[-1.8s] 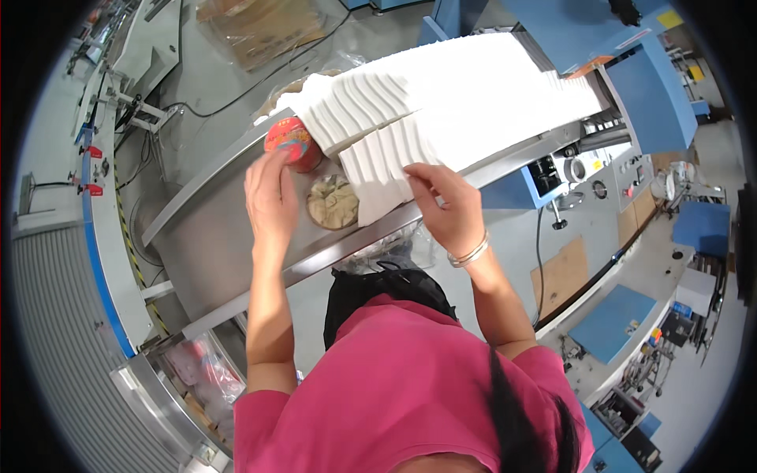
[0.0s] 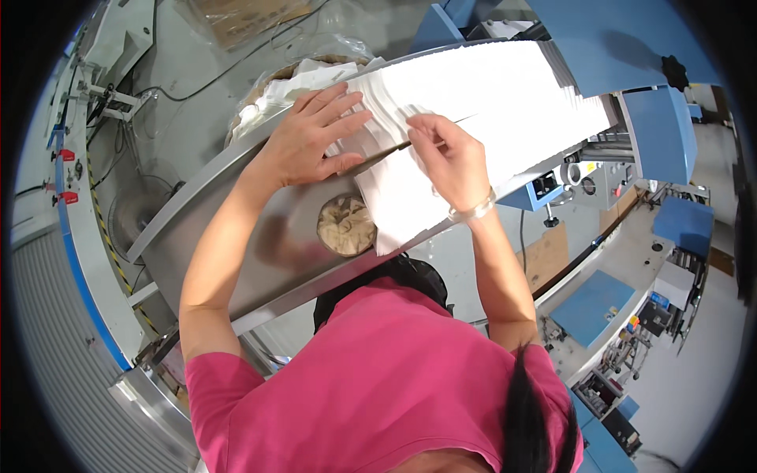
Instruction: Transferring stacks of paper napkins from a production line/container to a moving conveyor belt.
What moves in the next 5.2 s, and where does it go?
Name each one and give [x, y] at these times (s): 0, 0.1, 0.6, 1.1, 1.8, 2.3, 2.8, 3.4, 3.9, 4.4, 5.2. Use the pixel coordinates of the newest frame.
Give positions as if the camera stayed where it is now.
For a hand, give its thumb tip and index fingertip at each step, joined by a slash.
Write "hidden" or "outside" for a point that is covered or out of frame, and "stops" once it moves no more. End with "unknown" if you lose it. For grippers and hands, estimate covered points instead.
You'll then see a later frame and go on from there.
creased bunch of white napkins: hidden hidden [390, 97] [381, 98] [376, 90] [372, 96] [379, 94] [378, 76] [496, 77] [497, 229] [367, 305]
left hand: [358, 155]/[368, 112] [360, 156]/[371, 111] [359, 159]/[369, 117] [356, 160]/[360, 123] [353, 163]/[359, 122] [354, 164]/[354, 119] [356, 163]/[359, 118] [352, 156]/[355, 116] [356, 134]/[374, 102] [400, 208]/[428, 199] [364, 311]/[369, 297]
right hand: [419, 141]/[416, 131] [403, 118]/[400, 108] [381, 114]/[391, 106] [383, 116]/[382, 103] [374, 107]/[381, 99] [375, 118]/[375, 95] [371, 109]/[379, 99] [388, 83]/[412, 83] [542, 89]/[523, 85] [539, 247]/[531, 243] [388, 309]/[397, 299]

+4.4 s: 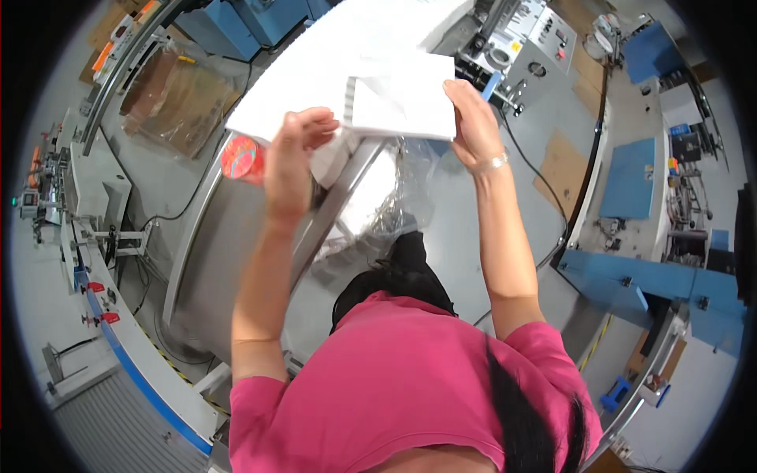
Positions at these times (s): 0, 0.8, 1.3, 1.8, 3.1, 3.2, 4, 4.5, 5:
red cylindrical can: [245, 160] [245, 160] [245, 160] [245, 160] [245, 160] [245, 160] [229, 168] [250, 249] [277, 250]
creased bunch of white napkins: [400, 97] [386, 271] hidden hidden hidden hidden hidden hidden hidden
left hand: [289, 117]/[321, 110] [386, 278]/[388, 265] [262, 249]/[257, 250] [263, 239]/[256, 236] [334, 273]/[329, 268] [345, 285]/[344, 279] [269, 188]/[239, 166] [259, 217]/[248, 223] [247, 124]/[248, 133]
right hand: [446, 83]/[439, 87] [407, 263]/[411, 251] [407, 274]/[412, 258] [433, 302]/[438, 291] [416, 230]/[414, 218] [388, 200]/[383, 187] [255, 170]/[246, 160] [267, 146]/[255, 140] [335, 28]/[334, 23]

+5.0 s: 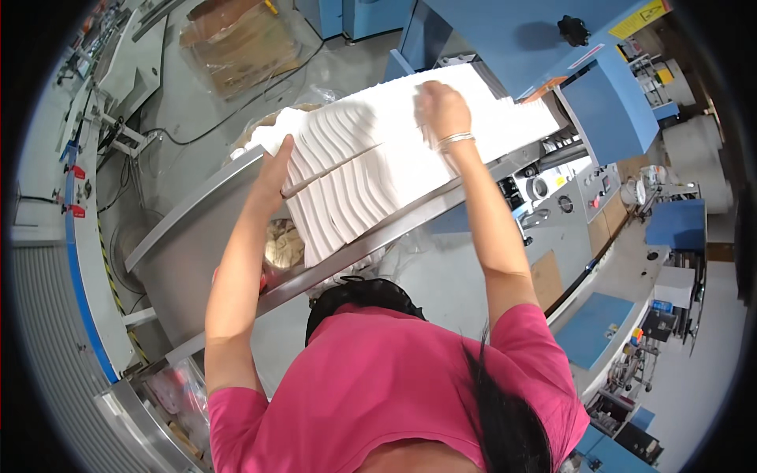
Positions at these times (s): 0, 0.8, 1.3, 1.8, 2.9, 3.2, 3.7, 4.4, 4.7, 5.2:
red cylindrical can: [263, 281] [263, 281] [263, 281] [263, 281] [263, 281] [263, 281] [238, 213] [416, 106] stops
long row of white napkins: [373, 121] [371, 120] [371, 118] [369, 122] [178, 259] [188, 244] [195, 239] [202, 234] [173, 258] [163, 278]
left hand: [287, 138]/[284, 139] [272, 151]/[275, 154] [273, 149]/[277, 154] [295, 145]/[278, 152] [140, 261]/[147, 250] [143, 264]/[147, 249] [138, 267]/[143, 256] [136, 275]/[144, 268] [139, 268]/[148, 258] [147, 274]/[153, 260]
right hand: [420, 95]/[422, 88] [461, 75]/[461, 75] [457, 78]/[458, 79] [439, 84]/[457, 93] [224, 205]/[255, 206] [231, 235]/[259, 211] [236, 237]/[237, 175] [327, 127]/[354, 131] [228, 217]/[276, 208] [228, 243]/[243, 218]

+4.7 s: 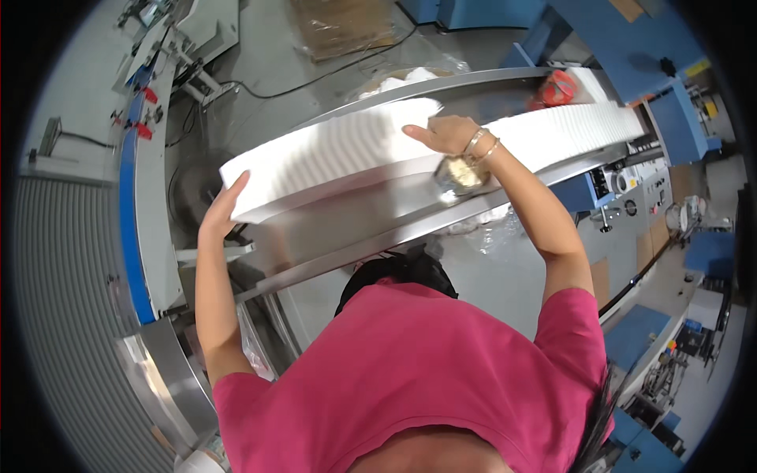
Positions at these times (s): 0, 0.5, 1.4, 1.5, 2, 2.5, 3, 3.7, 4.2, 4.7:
long row of white napkins: [329, 154] [304, 173] [216, 239] [174, 298] [178, 410] [177, 406] [158, 401] stops
small white napkin stack: hidden hidden hidden hidden hidden hidden hidden [153, 343] [124, 264] [124, 264]
small white napkin stack: hidden hidden hidden hidden hidden hidden hidden hidden [145, 357] [153, 283]
left hand: [243, 174]/[248, 172] [257, 179]/[262, 170] [223, 238]/[206, 213] [191, 284]/[173, 266] [198, 423]/[202, 420] [187, 423]/[186, 438] [169, 353]/[158, 360] [171, 357]/[161, 365] [175, 361]/[165, 361] [174, 366]/[167, 370]
right hand: [405, 130]/[439, 141] [392, 158]/[401, 143] [341, 159]/[341, 119] [270, 187]/[263, 144] [171, 372]/[165, 361] [166, 353]/[161, 327] [163, 336]/[157, 340] [158, 332]/[159, 334] [146, 299]/[136, 298] [143, 278]/[143, 267]

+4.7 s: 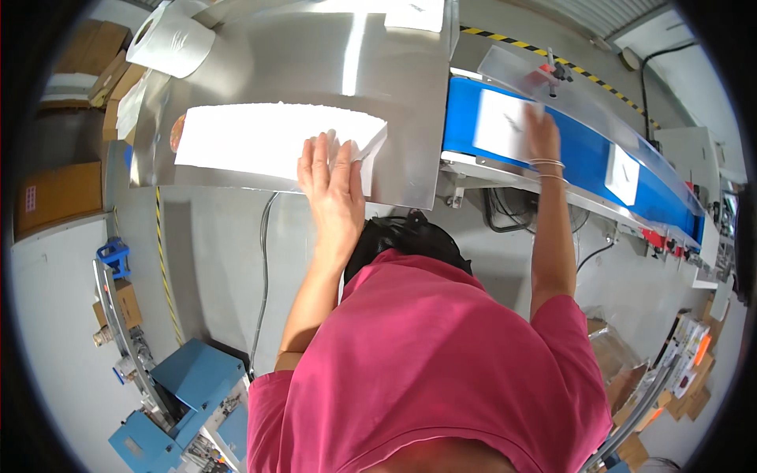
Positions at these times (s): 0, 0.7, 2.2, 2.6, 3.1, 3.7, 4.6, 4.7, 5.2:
small white napkin stack: [503, 124] [622, 176] [622, 176] hidden hidden hidden hidden hidden hidden
small white napkin stack: hidden [490, 118] [657, 184] [657, 184] [657, 184] hidden hidden hidden hidden
small white napkin stack: hidden hidden [437, 105] [635, 173] [635, 173] [635, 173] [635, 173] [635, 173] hidden
small white napkin stack: hidden hidden hidden [320, 132] [495, 112] [644, 182] stops
small white napkin stack: hidden hidden hidden hidden hidden [484, 111] [608, 160] stops
small white napkin stack: hidden hidden hidden hidden hidden hidden [490, 115] [612, 159] [612, 159]
small white napkin stack: hidden hidden hidden hidden hidden hidden hidden [295, 130] [436, 118]
left hand: [353, 167]/[350, 145] [345, 162]/[340, 142] [322, 162]/[315, 141] [329, 165]/[331, 148] [314, 159]/[313, 141] [306, 159]/[301, 138] [297, 158]/[294, 140] [296, 159]/[295, 142] [292, 156]/[284, 136]
right hand: [520, 113]/[532, 116] [504, 117]/[517, 108] [460, 105]/[471, 109] [376, 146]/[370, 113] [495, 108]/[521, 100] [500, 106]/[515, 110] [494, 104]/[519, 92] [427, 116]/[439, 83] [462, 104]/[468, 107]

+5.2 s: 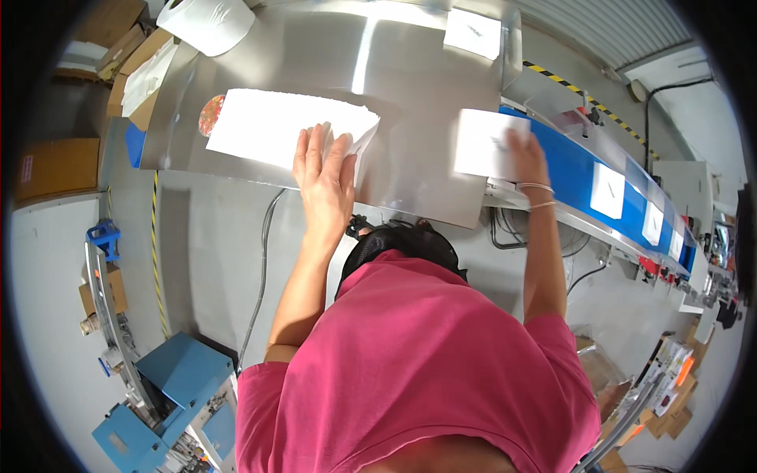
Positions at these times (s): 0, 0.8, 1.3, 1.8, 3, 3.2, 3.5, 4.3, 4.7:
small white napkin stack: [490, 144] [606, 190] [606, 190] [606, 190] [606, 190] hidden hidden hidden hidden
small white napkin stack: hidden [461, 140] [671, 246] [671, 246] [671, 246] [671, 246] [671, 246] hidden hidden
small white napkin stack: hidden hidden [363, 134] [510, 137] [635, 216] stops
small white napkin stack: hidden hidden hidden hidden [545, 157] [636, 211] stops
small white napkin stack: hidden hidden hidden hidden hidden [323, 151] [373, 142] [577, 174] [577, 174]
small white napkin stack: hidden hidden hidden hidden hidden hidden hidden [327, 131] [528, 139]
left hand: [348, 160]/[344, 138] [334, 156]/[330, 135] [333, 158]/[334, 143] [325, 154]/[322, 134] [309, 153]/[311, 134] [312, 157]/[316, 143] [306, 150]/[295, 124] [306, 150]/[296, 129] [292, 150]/[292, 131]
right hand: [508, 133]/[508, 135] [472, 125]/[477, 124] [421, 144]/[428, 109] [519, 141]/[534, 141] [534, 133]/[560, 129] [402, 145]/[404, 112] [398, 122]/[404, 107] [351, 133]/[354, 113] [538, 137]/[556, 136]

